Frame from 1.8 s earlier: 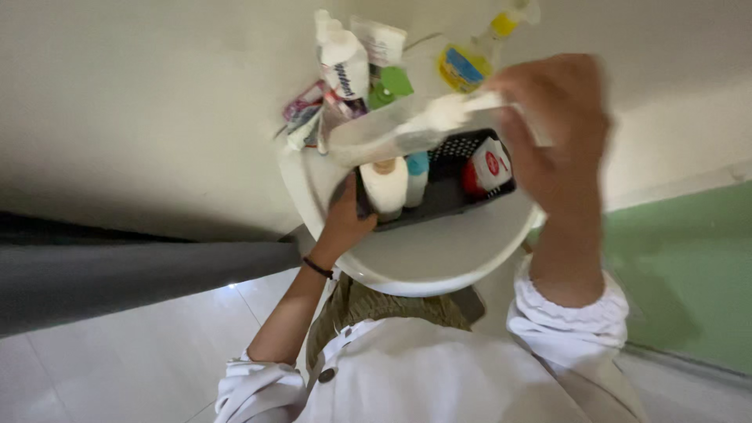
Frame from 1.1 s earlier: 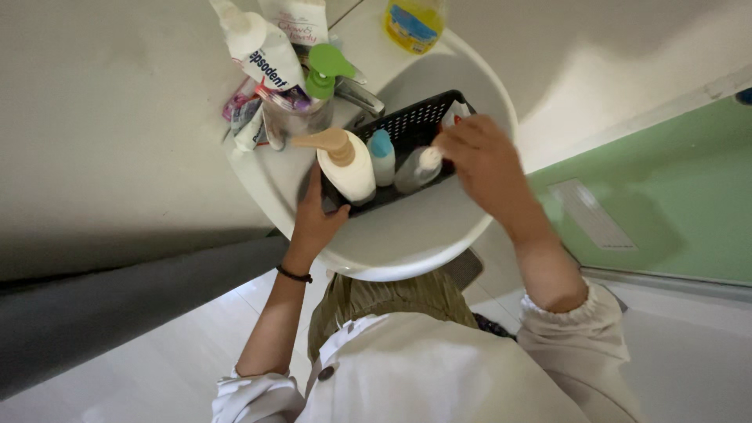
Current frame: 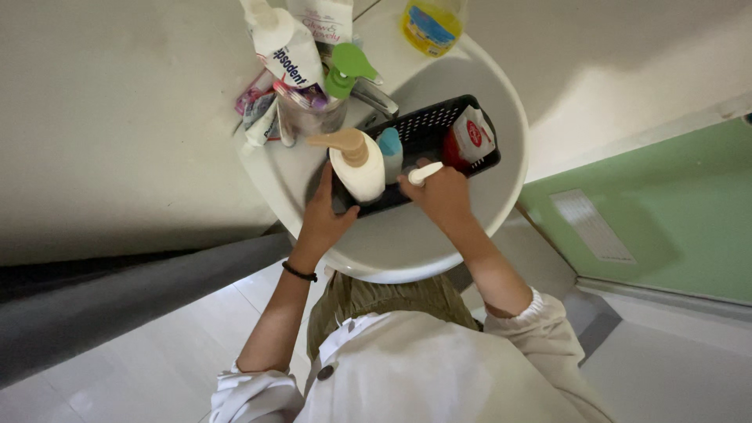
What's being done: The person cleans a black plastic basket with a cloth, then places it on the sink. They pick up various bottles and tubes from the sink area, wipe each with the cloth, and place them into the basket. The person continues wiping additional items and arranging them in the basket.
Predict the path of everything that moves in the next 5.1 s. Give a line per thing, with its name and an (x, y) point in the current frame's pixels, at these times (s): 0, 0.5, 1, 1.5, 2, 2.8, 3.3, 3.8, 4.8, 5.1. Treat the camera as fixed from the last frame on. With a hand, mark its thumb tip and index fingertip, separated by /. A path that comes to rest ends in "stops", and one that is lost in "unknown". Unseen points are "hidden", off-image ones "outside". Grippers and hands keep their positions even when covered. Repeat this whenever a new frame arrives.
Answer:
clear bottle with white pump: (419, 184) (414, 181) (414, 181) (414, 181) (413, 179) (398, 186) (396, 180) (405, 177) stops
bottle with blue pump: (390, 156) (390, 156) (393, 156) (389, 149) (397, 136) stops
yellow spray bottle: (432, 26) (432, 26) (432, 26) (432, 26) (432, 26) (432, 26) (432, 26) (432, 26) (467, 82) (453, 131)
right hand: (399, 180)/(417, 166) (455, 171)/(468, 120) (396, 151)/(403, 139) (383, 143)/(387, 122) (403, 171)/(444, 177) (421, 187)/(417, 154) (412, 173)/(411, 142) outside (495, 43)/(529, 20) (456, 109)/(490, 94)

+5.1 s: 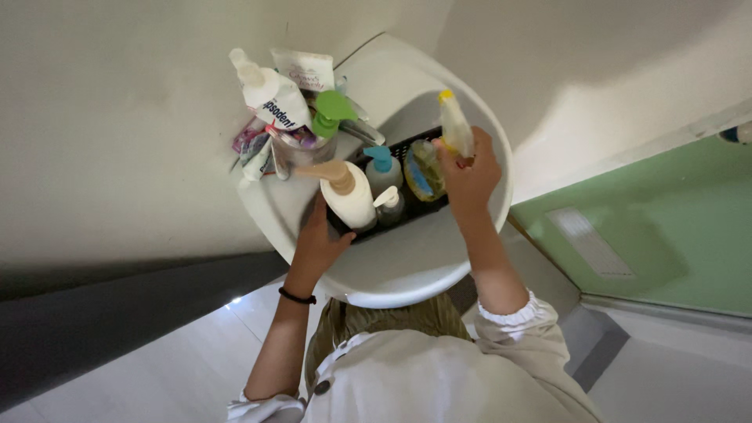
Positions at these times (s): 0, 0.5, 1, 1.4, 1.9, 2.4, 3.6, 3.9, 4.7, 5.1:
black plastic basket: (405, 192) (406, 187) (402, 189) (406, 188) (408, 193) (403, 188) (469, 154) (488, 118) (448, 47) (434, 45)
clear bottle with white pump: (390, 206) (390, 206) (390, 206) (390, 206) (390, 206) (390, 206) (444, 176) (463, 117) (412, 42) (408, 38)
bottle with blue pump: (383, 170) (383, 170) (383, 170) (383, 170) (383, 170) (383, 170) (449, 123) (482, 72) (437, 3) (432, 0)
white bottle with tan pump: (348, 195) (348, 195) (348, 195) (348, 195) (348, 195) (348, 195) (402, 147) (433, 71) outside outside
red and white soap pouch: (455, 163) (455, 163) (455, 163) (455, 163) (455, 163) (455, 163) (537, 136) (554, 113) (495, 55) (495, 52)
yellow spray bottle: (435, 162) (421, 178) (420, 187) (420, 187) (420, 187) (420, 187) (490, 153) (510, 110) (453, 46) (449, 48)
small white tube with blue cap: (278, 160) (278, 160) (278, 160) (278, 160) (283, 169) (335, 224) (375, 217) (388, 126) (355, 41) (388, 103)
left hand: (353, 236)/(322, 186) (355, 238)/(322, 189) (356, 240)/(320, 192) (336, 229)/(315, 194) (274, 176)/(263, 168) (308, 223)/(310, 226) (366, 186)/(380, 179) (382, 88)/(389, 103) (337, 6)/outside (378, 74)/(368, 50)
right hand: (435, 144)/(466, 129) (407, 171)/(436, 154) (457, 187)/(465, 154) (472, 179)/(475, 163) (467, 184)/(467, 172) (470, 191)/(469, 179) (555, 162)/(553, 134) (563, 142)/(565, 118) (494, 82)/(505, 62) (493, 76)/(510, 57)

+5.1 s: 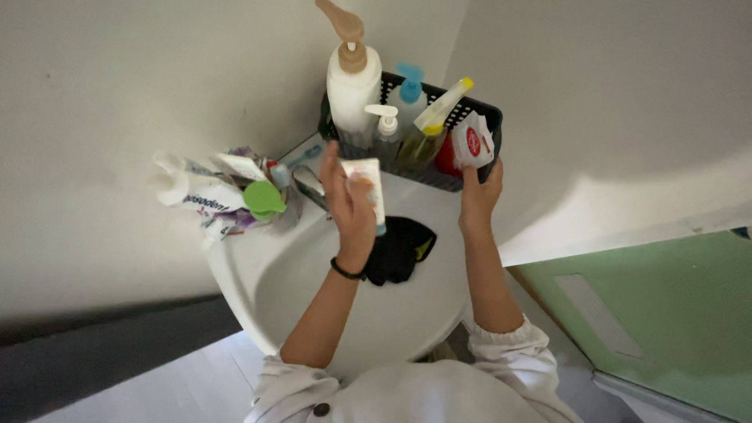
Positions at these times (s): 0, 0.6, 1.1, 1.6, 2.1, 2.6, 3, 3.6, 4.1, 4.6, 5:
black plastic basket: (411, 137) (403, 142) (401, 147) (400, 160) stops
clear bottle with white pump: (385, 133) (374, 149) (374, 155) (372, 162) stops
bottle with blue pump: (408, 100) (395, 122) (395, 128) (395, 137) stops
white bottle with tan pump: (354, 86) (336, 110) (335, 117) (333, 140) stops
red and white soap pouch: (469, 143) (457, 157) (456, 163) (454, 176) stops
yellow spray bottle: (427, 139) (418, 146) (418, 151) (415, 161) stops
small white tube with blue cap: (367, 194) (366, 258) (361, 267) (347, 271) (341, 273) (359, 275) (362, 270) (359, 279) (359, 265) (358, 248) (370, 260)
black and yellow cloth: (399, 249) (399, 249) (399, 249) (399, 249) (385, 263) (376, 285) (378, 271) (374, 274) (386, 260) (366, 294) (380, 270)
left hand: (353, 175)/(344, 152) (356, 239)/(365, 234) (350, 247)/(359, 240) (338, 251)/(347, 253) (336, 268)/(334, 253) (365, 279)/(369, 269) (365, 270)/(369, 259) (365, 273)/(369, 263) (351, 259)/(358, 250) (340, 246)/(367, 249) (361, 253)/(367, 252)
right hand: (468, 164)/(484, 146) (466, 171)/(475, 153) (461, 175)/(478, 158) (365, 223)/(368, 207) (382, 251)/(386, 242) (360, 251)/(360, 241) (370, 248)/(369, 242) (364, 262)/(364, 254) (392, 230)/(395, 225) (359, 293)/(344, 292) (380, 239)/(379, 233)

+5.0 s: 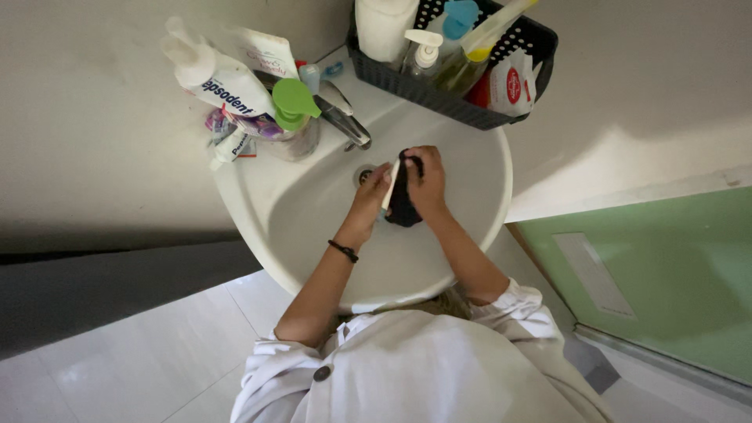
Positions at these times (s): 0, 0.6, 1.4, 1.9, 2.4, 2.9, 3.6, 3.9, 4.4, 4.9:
small white tube with blue cap: (390, 188) (392, 164) (385, 185) (389, 183) (400, 188) (371, 180) (370, 170) (362, 167) (384, 159) (383, 177)
black and yellow cloth: (404, 195) (389, 212) (436, 186) (410, 187) (417, 197) (390, 182) stops
left hand: (384, 177)/(389, 178) (371, 167)/(386, 167) (377, 177)/(387, 175) (391, 191)/(392, 174) (396, 204)/(403, 176) (364, 173)/(372, 171) (366, 172)/(371, 165) (361, 170)/(364, 166) (381, 165)/(379, 159) (377, 183)/(372, 178)
right hand: (408, 162)/(408, 155) (379, 189)/(378, 176) (404, 176)/(404, 168) (415, 157)/(416, 150) (424, 153)/(423, 147) (369, 123)/(368, 114) (381, 152)/(381, 145) (365, 155)/(372, 165) (395, 122)/(392, 103) (372, 124)/(358, 104)

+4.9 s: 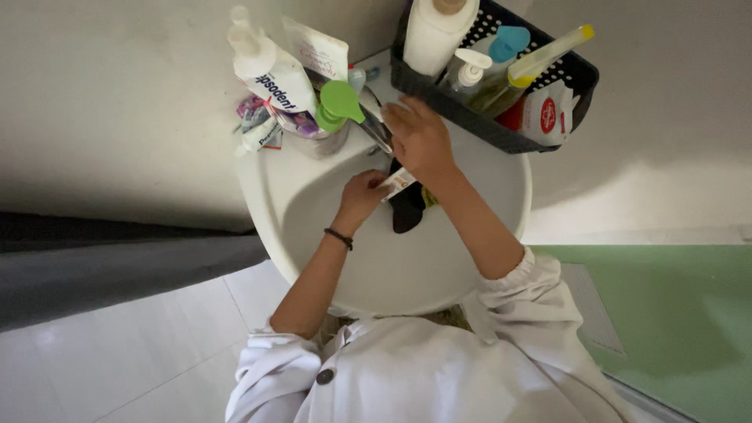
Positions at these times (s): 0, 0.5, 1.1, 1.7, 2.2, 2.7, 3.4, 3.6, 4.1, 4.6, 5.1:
small white tube with blue cap: (397, 183) (418, 187) (565, 98) (569, 93) hidden hidden hidden hidden (572, 82) stops
green pump head: (338, 105) (338, 105) (338, 105) (338, 105) (338, 105) (358, 81) (520, 100) (577, 111) (600, 94) (577, 118) (566, 108)
left hand: (391, 188)/(386, 183) (411, 191)/(411, 181) (510, 128)/(519, 104) (519, 115)/(533, 93) (435, 156)/(441, 143) (337, 148)/(331, 124) (448, 137)/(445, 108) (527, 126)/(543, 105) (573, 93)/(582, 74) (560, 100)/(565, 84) (499, 141)/(499, 123)
right hand: (397, 131)/(386, 109) (446, 182)/(447, 171) (628, 100)/(633, 92) (549, 102)/(552, 96) (496, 112)/(503, 101) (346, 86)/(363, 48) (542, 103)/(569, 82) (594, 113)/(639, 98) (606, 78)/(635, 75) (571, 95)/(611, 88) (544, 127)/(580, 120)

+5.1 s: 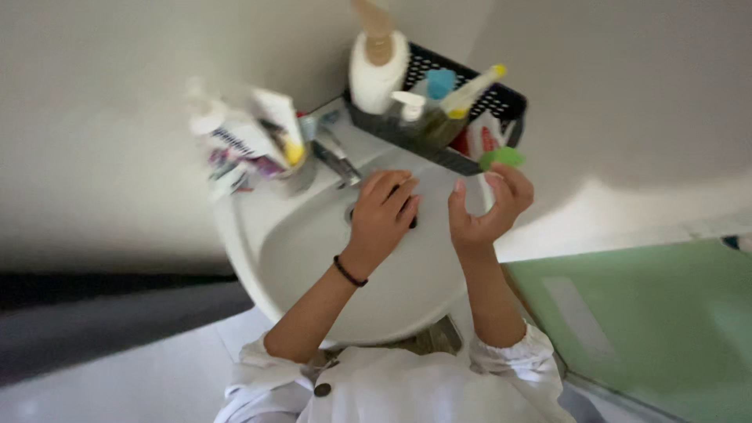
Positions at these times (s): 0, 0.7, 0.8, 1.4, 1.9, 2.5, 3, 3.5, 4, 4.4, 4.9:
black and yellow cloth: (405, 216) (374, 214) (370, 213) (347, 232) (347, 232) (347, 232) (347, 232) (347, 232) (368, 207) (374, 212) (366, 219)
white tube with yellow cap: (280, 123) (280, 123) (280, 123) (262, 126) (337, 145) (355, 242) (353, 207) (352, 208) (329, 223) (334, 233) (346, 253)
left hand: (419, 197)/(414, 182) (299, 242)/(294, 234) (293, 234)/(287, 225) (252, 192)/(217, 178) (258, 208)/(219, 194) (347, 252)/(347, 244) (340, 212)/(346, 199) (348, 190)/(354, 184) (320, 232)/(320, 219) (327, 233)/(331, 210) (344, 252)/(350, 216)
right hand: (457, 182)/(484, 175) (364, 236)/(379, 200) (358, 224)/(373, 196) (256, 127)/(269, 128) (353, 149)/(357, 153) (358, 200)/(371, 182) (332, 149)/(315, 134) (317, 163)/(305, 143) (354, 227)/(365, 194) (381, 215)/(385, 197) (364, 204)/(370, 194)

